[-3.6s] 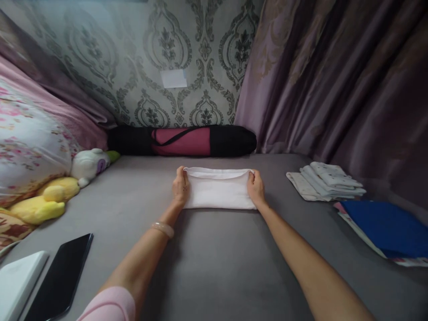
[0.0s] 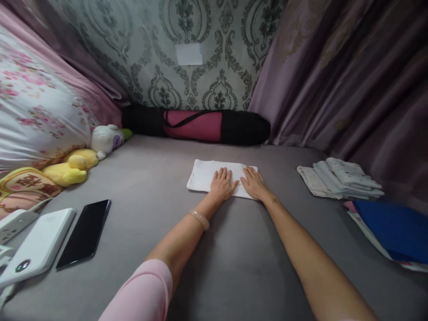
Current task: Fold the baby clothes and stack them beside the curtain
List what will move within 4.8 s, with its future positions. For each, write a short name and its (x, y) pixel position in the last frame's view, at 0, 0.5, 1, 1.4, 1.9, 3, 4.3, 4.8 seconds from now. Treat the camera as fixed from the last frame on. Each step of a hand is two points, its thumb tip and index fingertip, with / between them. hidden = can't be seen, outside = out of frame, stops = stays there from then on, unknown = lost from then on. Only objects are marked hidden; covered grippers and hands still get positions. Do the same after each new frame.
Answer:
left hand: (238, 182)/(230, 171) (201, 175)/(199, 168) (194, 177)/(196, 173) (193, 176)/(197, 173) (190, 177)/(195, 174) (184, 175)/(189, 169) (222, 172)/(225, 169) (226, 175)/(227, 167)
right hand: (242, 179)/(244, 170) (242, 178)/(244, 170) (237, 177)/(240, 168) (229, 173)/(231, 165) (219, 175)/(221, 167) (188, 175)/(192, 166) (250, 176)/(249, 177) (235, 161)/(237, 162)

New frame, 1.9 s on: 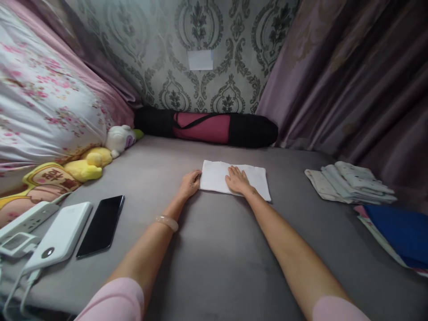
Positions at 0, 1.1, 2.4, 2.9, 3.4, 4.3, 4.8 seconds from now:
white baby cloth: (234, 179) (236, 179) (234, 179) (231, 175) (220, 177) (218, 174) (216, 175)
left hand: (199, 177)/(204, 174) (193, 174)/(198, 169) (230, 173)/(233, 170) (234, 176)/(235, 168) (221, 177)/(222, 171) (200, 170)/(201, 178) (202, 175)/(201, 178)
right hand: (227, 176)/(229, 168) (197, 174)/(201, 166) (257, 178)/(257, 179) (244, 162)/(246, 163) (215, 164)/(216, 164) (200, 174)/(200, 174) (217, 169)/(221, 162)

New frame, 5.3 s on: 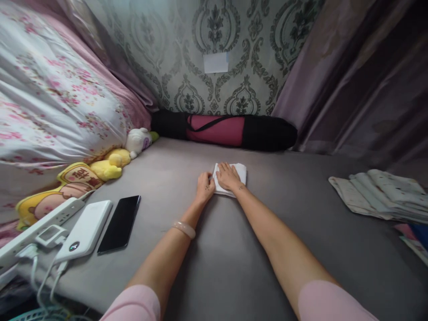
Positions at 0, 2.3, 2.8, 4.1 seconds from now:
white baby cloth: (230, 178) (246, 177) (294, 197) outside
left hand: (211, 179)/(213, 176) (245, 173)/(235, 162) (310, 219)/(310, 214) (272, 215)/(270, 207)
right hand: (217, 171)/(219, 163) (263, 173)/(250, 176) (306, 189)/(300, 195) outside

